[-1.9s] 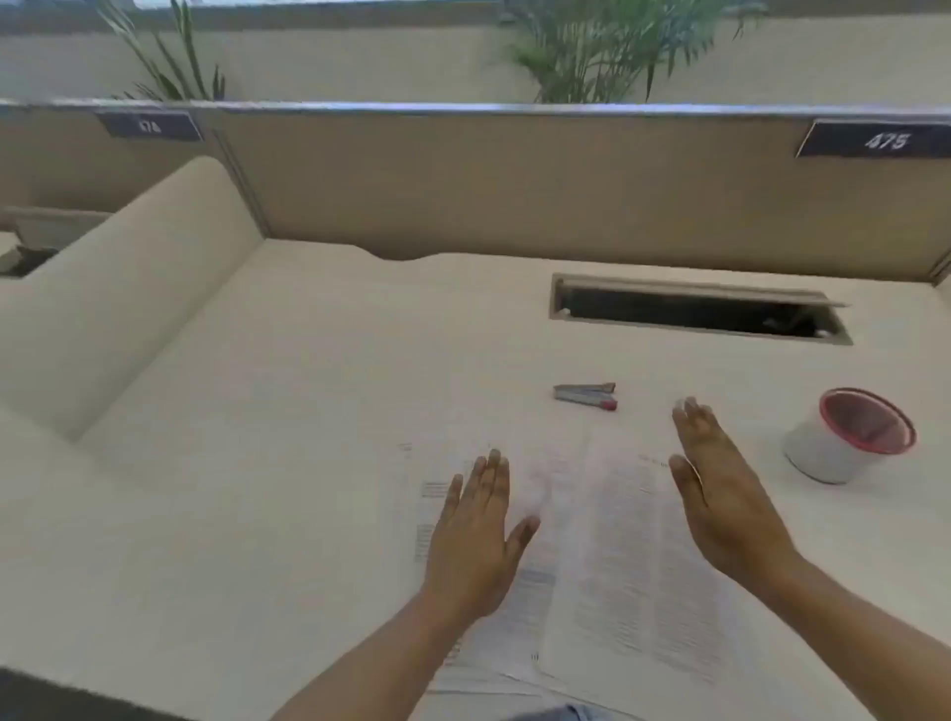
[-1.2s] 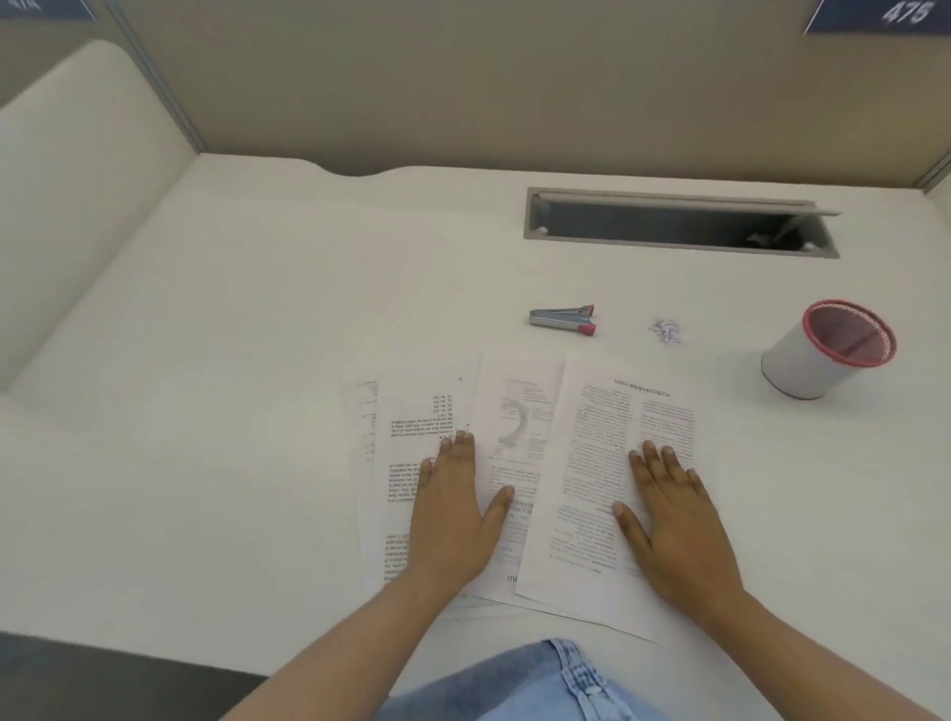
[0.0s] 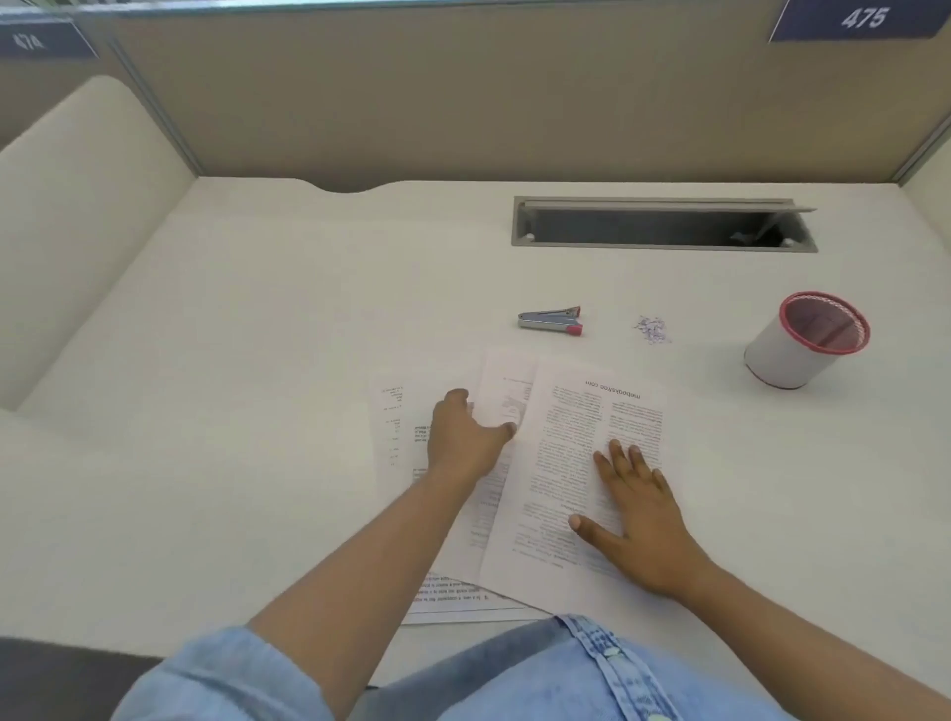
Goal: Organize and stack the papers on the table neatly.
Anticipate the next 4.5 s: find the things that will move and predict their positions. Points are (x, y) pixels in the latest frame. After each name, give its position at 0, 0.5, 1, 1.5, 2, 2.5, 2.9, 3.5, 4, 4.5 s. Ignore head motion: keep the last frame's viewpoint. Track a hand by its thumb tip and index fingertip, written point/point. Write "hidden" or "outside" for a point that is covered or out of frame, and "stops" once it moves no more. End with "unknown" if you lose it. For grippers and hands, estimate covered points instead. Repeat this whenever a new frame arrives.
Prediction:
two-column printed sheets: (576, 488) (559, 475) (528, 447) (569, 450) (663, 447) (640, 461) (653, 467) (644, 455) (590, 606) (634, 628)
multiple-choice question sheet: (453, 598) (453, 598) (453, 598) (453, 598) (453, 598) (486, 482) (480, 471) (402, 358) (558, 419) (580, 451)
left hand: (516, 421)/(465, 393) (507, 405)/(492, 432) (488, 423)/(496, 402) (482, 410)/(476, 427) (477, 480)/(402, 451) (466, 460)/(415, 441) (437, 452)/(391, 423) (314, 345)/(316, 339) (471, 384)/(447, 373) (432, 411)/(418, 419)
right hand: (578, 516)/(599, 445) (573, 499)/(595, 438) (615, 443)/(686, 394) (658, 462)/(650, 446) (740, 466)/(729, 450) (724, 472)/(709, 460) (734, 479)/(719, 465) (718, 467)/(699, 447) (625, 451)/(603, 444) (651, 453)/(639, 440)

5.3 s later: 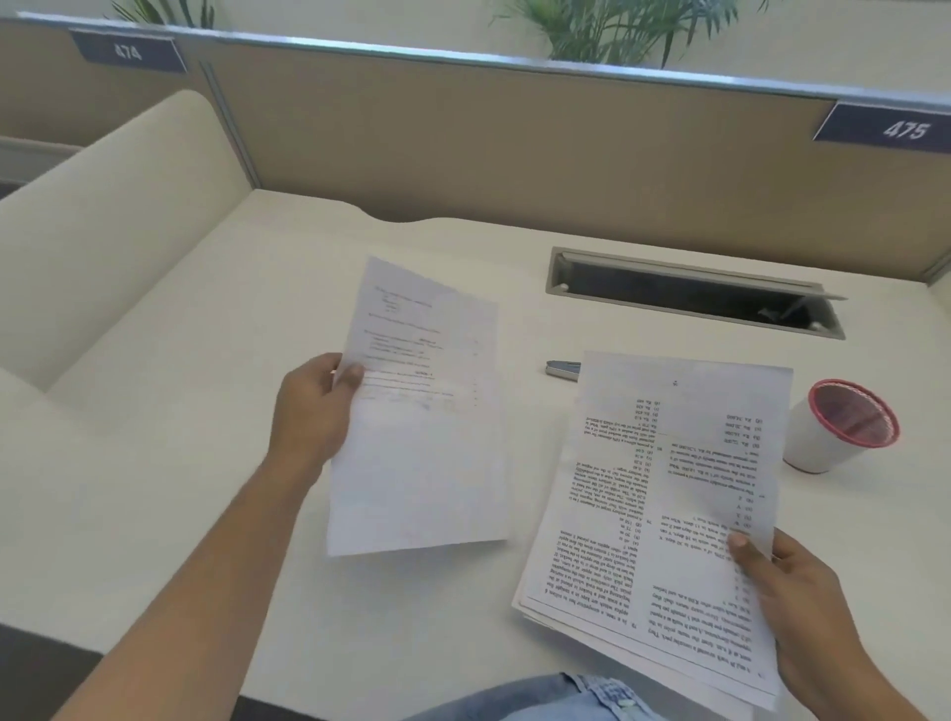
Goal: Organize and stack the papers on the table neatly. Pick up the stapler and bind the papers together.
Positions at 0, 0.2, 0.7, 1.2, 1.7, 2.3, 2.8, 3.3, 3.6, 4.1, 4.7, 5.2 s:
half-printed sheet with handwriting: (422, 416) (432, 379) (587, 460) (599, 441) (624, 417) (631, 420) (643, 403) (613, 404) (561, 496) (543, 494) (539, 492) (535, 497)
silver and pink stapler: (565, 370) (565, 370) (565, 370) (565, 370) (565, 370) (565, 370) (565, 370) (565, 370) (565, 370) (577, 368) (560, 330) (523, 380)
left hand: (358, 365)/(370, 368) (351, 323)/(362, 320) (499, 380)/(492, 374) (524, 390)/(538, 378) (572, 379)/(570, 355) (594, 340)/(592, 334) (582, 374)/(593, 352) (560, 387)/(565, 369) (510, 402)/(519, 403) (507, 415)/(515, 416) (508, 409)/(514, 407) (505, 404)/(517, 408)
right hand: (728, 537)/(716, 520) (720, 522)/(709, 508) (648, 488)/(638, 461) (676, 440)/(650, 434) (684, 405)/(684, 384) (693, 402)/(687, 386) (682, 410)/(689, 375) (670, 429)/(652, 422) (621, 475)/(612, 465) (598, 386)/(602, 359) (553, 356)/(550, 337) (513, 406)/(503, 386)

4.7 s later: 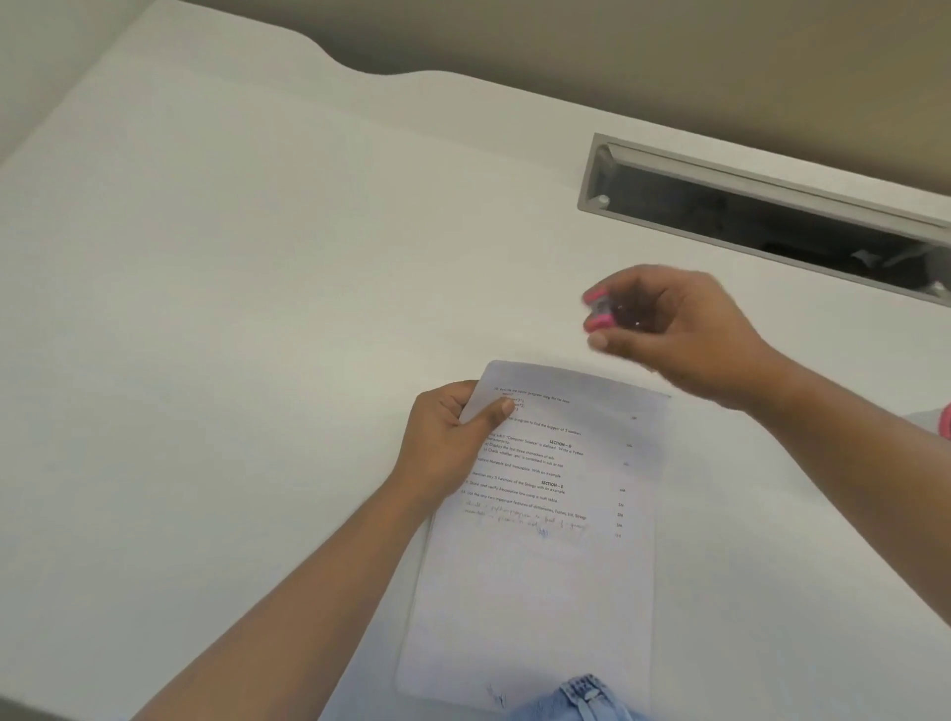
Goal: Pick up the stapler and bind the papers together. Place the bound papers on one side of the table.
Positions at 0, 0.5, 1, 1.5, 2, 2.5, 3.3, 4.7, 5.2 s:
half-printed sheet with handwriting: (542, 535) (538, 543) (539, 545) (540, 549) (540, 528) (547, 514) (725, 618) (748, 615) (755, 633)
silver and pink stapler: (609, 311) (535, 377) (519, 389) (523, 382) (628, 317) stops
left hand: (510, 398)/(518, 397) (506, 391)/(523, 402) (501, 398)/(510, 376) (503, 397)/(512, 384) (502, 399)/(514, 400) (514, 406)/(525, 404) (687, 691)/(711, 655) outside outside
right hand: (589, 344)/(585, 305) (518, 407)/(505, 369) (498, 406)/(503, 387) (499, 406)/(497, 380) (654, 335)/(657, 304) (648, 344)/(665, 296) outside unknown

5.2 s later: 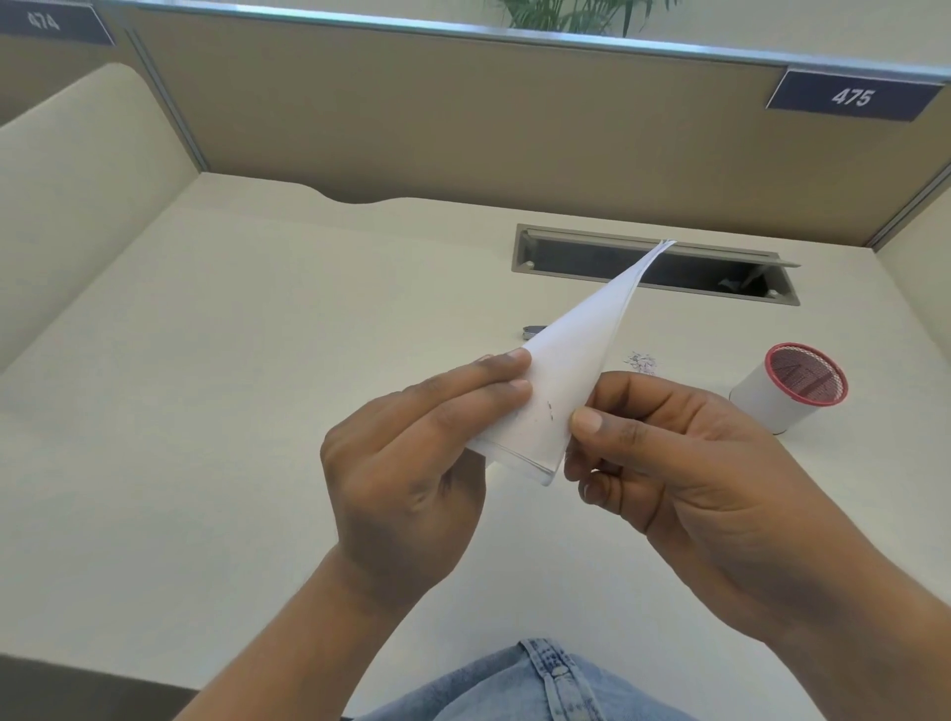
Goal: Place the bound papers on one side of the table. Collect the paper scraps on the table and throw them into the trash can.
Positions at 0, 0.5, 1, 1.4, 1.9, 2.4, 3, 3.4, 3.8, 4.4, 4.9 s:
half-printed sheet with handwriting: (565, 372) (530, 431) (524, 418) (468, 363) (430, 288) (432, 268) stops
left hand: (473, 385)/(506, 375) (453, 308)/(446, 271) (437, 413)/(432, 400) (384, 421)/(387, 402) (366, 310)/(355, 294) (391, 323)/(369, 310) (526, 426)/(505, 399) stops
right hand: (582, 434)/(554, 428) (661, 394)/(663, 360) (614, 466)/(598, 446) (540, 419)/(525, 400) (473, 314)/(480, 309) (460, 347)/(468, 314) (556, 465)/(554, 434) (651, 407)/(659, 374) (633, 367)/(635, 343) (643, 364)/(636, 367) (649, 360)/(650, 356)

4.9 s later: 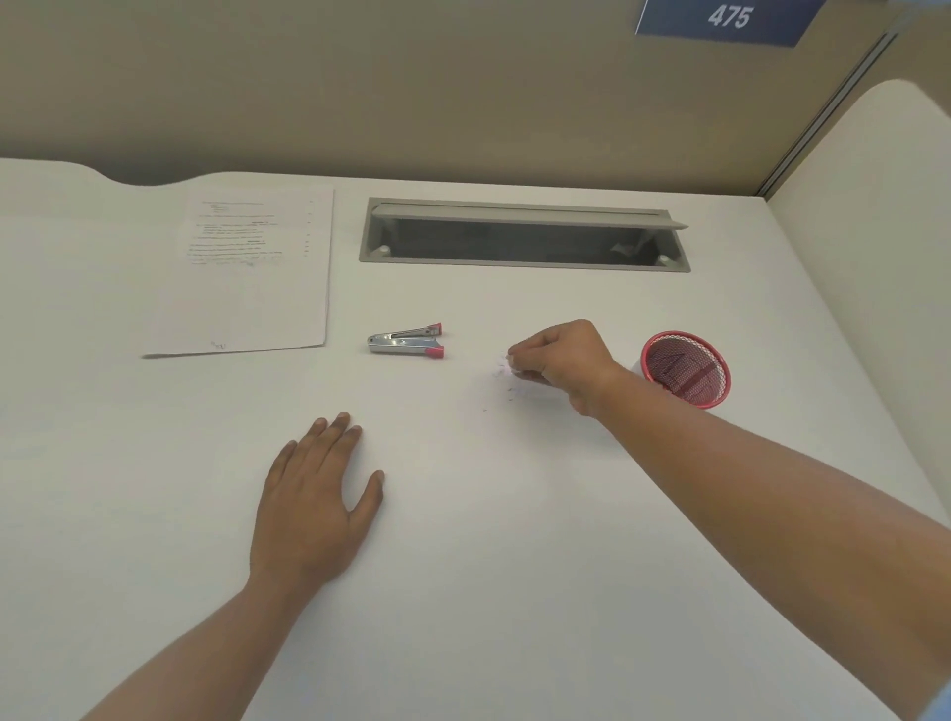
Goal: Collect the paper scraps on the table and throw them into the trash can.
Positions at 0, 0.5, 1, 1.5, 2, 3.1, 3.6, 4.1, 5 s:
small paper scraps: (510, 366) (653, 320) (671, 377) (667, 386) (515, 373) stops
right hand: (512, 368)/(513, 362) (653, 316)/(654, 311) (697, 360)/(672, 360) (710, 364)/(678, 364) (690, 372)/(672, 370) (714, 366)/(679, 354) (570, 387)/(557, 367) (491, 412)/(496, 356) (454, 512)/(471, 427)

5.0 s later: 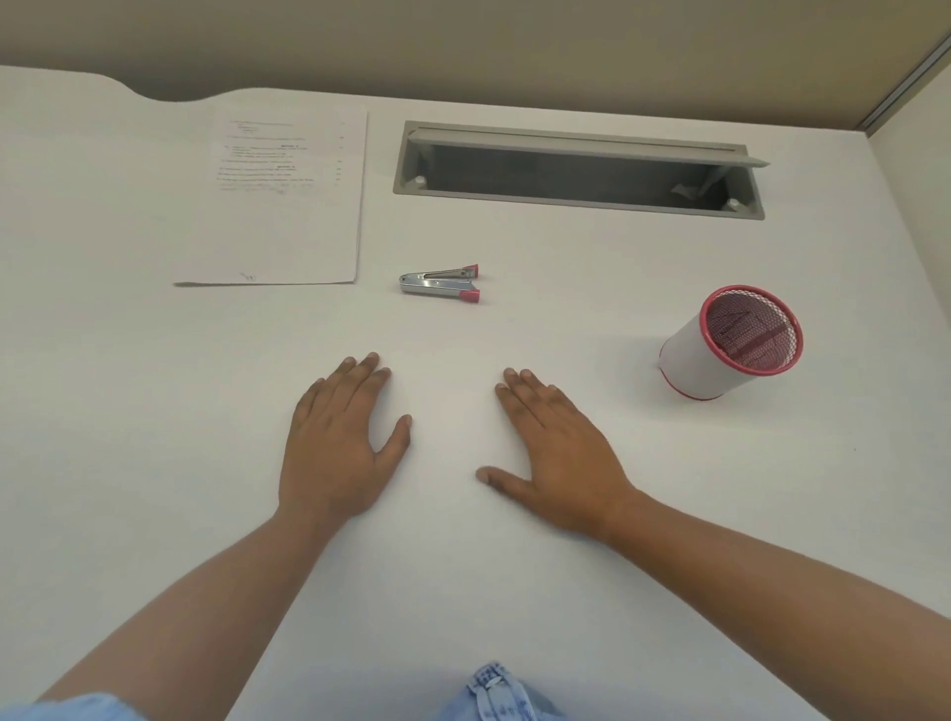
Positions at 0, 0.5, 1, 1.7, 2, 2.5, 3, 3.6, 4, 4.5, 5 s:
small paper scraps: (554, 324) (554, 324) (544, 359) (530, 408) (508, 405) (534, 413) (520, 422) (531, 417) (678, 336) (740, 341) (523, 423)
right hand: (481, 464)/(504, 378) (557, 407)/(564, 374) (488, 435)/(495, 408) (553, 408)/(533, 398) (500, 406)/(491, 395) (573, 371)/(543, 362) (531, 417)/(521, 420) (540, 416)/(539, 413) (680, 339)/(694, 331) (766, 327)/(743, 331) (784, 324)/(748, 322)

